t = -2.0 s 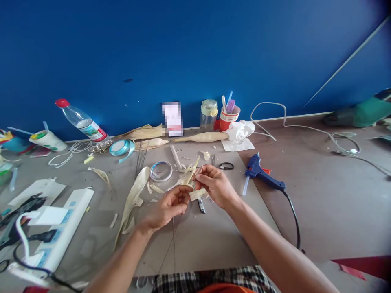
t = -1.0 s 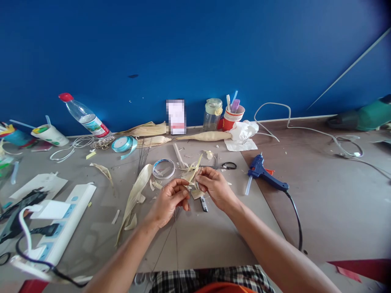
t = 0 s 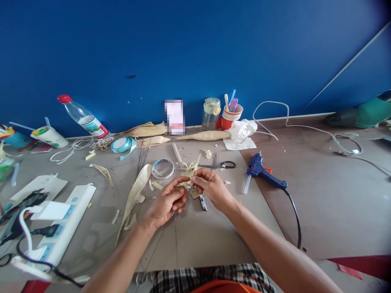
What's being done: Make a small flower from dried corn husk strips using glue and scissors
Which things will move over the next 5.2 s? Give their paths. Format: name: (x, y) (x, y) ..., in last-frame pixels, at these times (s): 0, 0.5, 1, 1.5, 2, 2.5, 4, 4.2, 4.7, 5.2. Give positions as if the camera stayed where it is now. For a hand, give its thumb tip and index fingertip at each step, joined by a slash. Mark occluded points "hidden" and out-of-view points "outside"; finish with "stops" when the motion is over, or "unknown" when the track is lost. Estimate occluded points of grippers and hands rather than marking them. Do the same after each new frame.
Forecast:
pointed corn husk piece: (191, 189) (192, 190) (192, 190) (192, 190) (194, 192) (194, 192) (196, 192) (197, 192) (192, 189) (181, 175)
thin metal wire: (160, 238) (159, 239) (160, 239) (160, 239) (156, 241) (154, 241) (141, 232) (143, 230) hidden hidden
left hand: (185, 189)/(189, 181) (186, 189)/(190, 184) (188, 190)/(190, 187) (188, 190)/(189, 187) (183, 185)/(181, 183) (180, 184)/(179, 183) (158, 166)/(156, 161) (156, 166)/(154, 161) (188, 197)/(191, 185) (174, 179)/(171, 177)
right hand: (192, 176)/(195, 179) (190, 178)/(194, 180) (189, 179)/(194, 181) (189, 180)/(194, 182) (197, 177)/(194, 179) (195, 178)/(192, 180) (206, 190)/(208, 198) (206, 192)/(209, 198) (196, 189)/(199, 194) (210, 163)/(211, 167)

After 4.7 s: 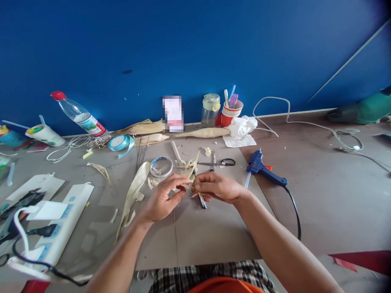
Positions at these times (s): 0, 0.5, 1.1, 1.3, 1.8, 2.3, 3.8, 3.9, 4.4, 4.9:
pointed corn husk piece: (192, 187) (181, 173) (192, 178) (193, 182) (188, 180) (185, 180) (175, 175) (175, 176) (166, 171) (136, 163)
left hand: (187, 196)/(191, 184) (173, 177)/(170, 176) (184, 185)/(182, 181) (189, 191)/(190, 190) (190, 193)/(185, 195) (187, 191)/(189, 188) (180, 185)/(180, 186) (180, 185)/(179, 186) (173, 179)/(172, 182) (146, 167)/(145, 170)
right hand: (196, 188)/(199, 193) (210, 161)/(211, 164) (189, 181)/(188, 181) (194, 180)/(192, 182) (191, 183)/(190, 179) (194, 186)/(194, 190) (204, 170)/(201, 169) (207, 167)/(204, 167) (202, 171)/(200, 163) (183, 167)/(174, 157)

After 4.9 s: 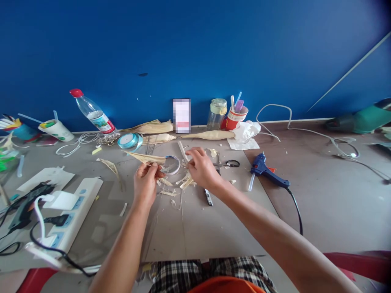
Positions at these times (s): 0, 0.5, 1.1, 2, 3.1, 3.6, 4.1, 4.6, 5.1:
pointed corn husk piece: (148, 159) (147, 160) (155, 161) (159, 161) (149, 159) (147, 159) (147, 159) (152, 160) (152, 160)
wide corn husk strip: (188, 181) (188, 181) (188, 181) (194, 172) (225, 168) (218, 177) stops
left hand: (158, 163)/(156, 166) (156, 163)/(154, 167) (164, 166)/(162, 169) (168, 167)/(168, 169) (158, 163)/(157, 167) (156, 163)/(154, 167) (155, 163)/(154, 167) (161, 164)/(160, 168) (161, 164)/(161, 167)
right hand: (192, 164)/(184, 155) (170, 157)/(165, 156) (222, 187)/(217, 185) (199, 164)/(205, 152) (231, 154)/(229, 146) (214, 154)/(209, 151) (212, 163)/(207, 159) (210, 158)/(203, 149) (207, 155)/(201, 150)

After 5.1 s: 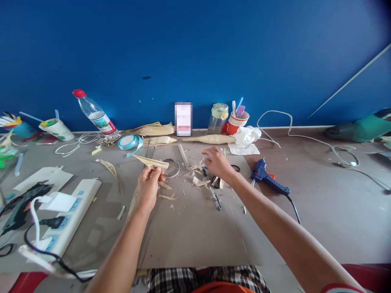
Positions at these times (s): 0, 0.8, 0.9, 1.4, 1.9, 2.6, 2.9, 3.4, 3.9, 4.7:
pointed corn husk piece: (153, 163) (153, 163) (155, 163) (174, 171) (187, 179) (189, 177) hidden hidden hidden hidden
wide corn husk strip: (219, 182) (219, 182) (219, 182) (221, 177) (222, 173) (213, 166) (194, 184) (194, 186) (197, 184) (199, 183)
left hand: (162, 167)/(161, 170) (161, 168)/(161, 170) (163, 168)/(163, 169) (175, 179)/(174, 184) (182, 185)/(182, 192) (185, 183)/(185, 182) (196, 193)/(195, 184) (195, 189)/(194, 193) (195, 190)/(194, 193) (196, 190)/(194, 186)
right hand: (208, 159)/(202, 154) (215, 174)/(209, 175) (218, 173)/(213, 174) (208, 184)/(205, 184) (223, 166)/(221, 164) (219, 171)/(217, 159) (202, 189)/(196, 174) (200, 192)/(198, 194) (201, 190)/(205, 194) (200, 186)/(199, 188)

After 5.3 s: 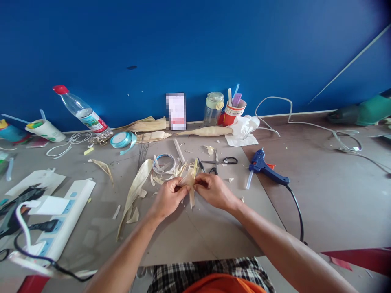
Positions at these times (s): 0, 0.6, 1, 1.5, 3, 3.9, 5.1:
wide corn husk strip: (190, 178) (192, 177) (194, 171) (179, 174) (193, 174) stops
short torn husk scrap: hidden (202, 183) (217, 165) (233, 160) hidden hidden hidden
left hand: (190, 187)/(188, 191) (189, 187)/(187, 193) (185, 183)/(182, 190) (179, 177)/(183, 186) (181, 182)/(178, 187) (193, 187)/(193, 180) (190, 189)/(188, 194)
right hand: (198, 186)/(196, 190) (207, 178)/(205, 181) (225, 162)/(222, 163) (237, 153)/(238, 149) (201, 175)/(205, 181) (197, 180)/(195, 177) (239, 149)/(239, 145)

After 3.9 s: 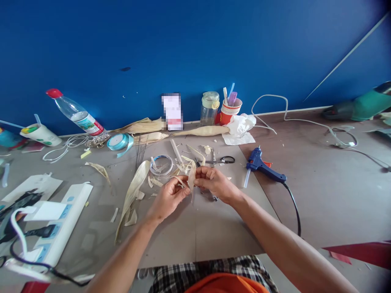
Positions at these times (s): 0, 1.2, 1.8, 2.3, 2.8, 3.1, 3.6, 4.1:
wide corn husk strip: (190, 177) (193, 176) (181, 227) (182, 226) (197, 201) (194, 202) (191, 202) (194, 203)
thin corn husk sliver: hidden (225, 152) (222, 137) hidden hidden hidden hidden hidden
left hand: (190, 188)/(190, 180) (187, 189)/(186, 195) (186, 188)/(190, 176) (177, 183)/(178, 185) (184, 186)/(189, 184) (183, 184)/(187, 180) (190, 189)/(192, 185) (185, 186)/(187, 189)
right hand: (193, 181)/(192, 178) (236, 148)/(235, 144) (219, 153)/(220, 157) (207, 214)/(205, 220) (207, 173)/(206, 176) (199, 179)/(199, 178) (193, 191)/(189, 177) (198, 157)/(191, 144)

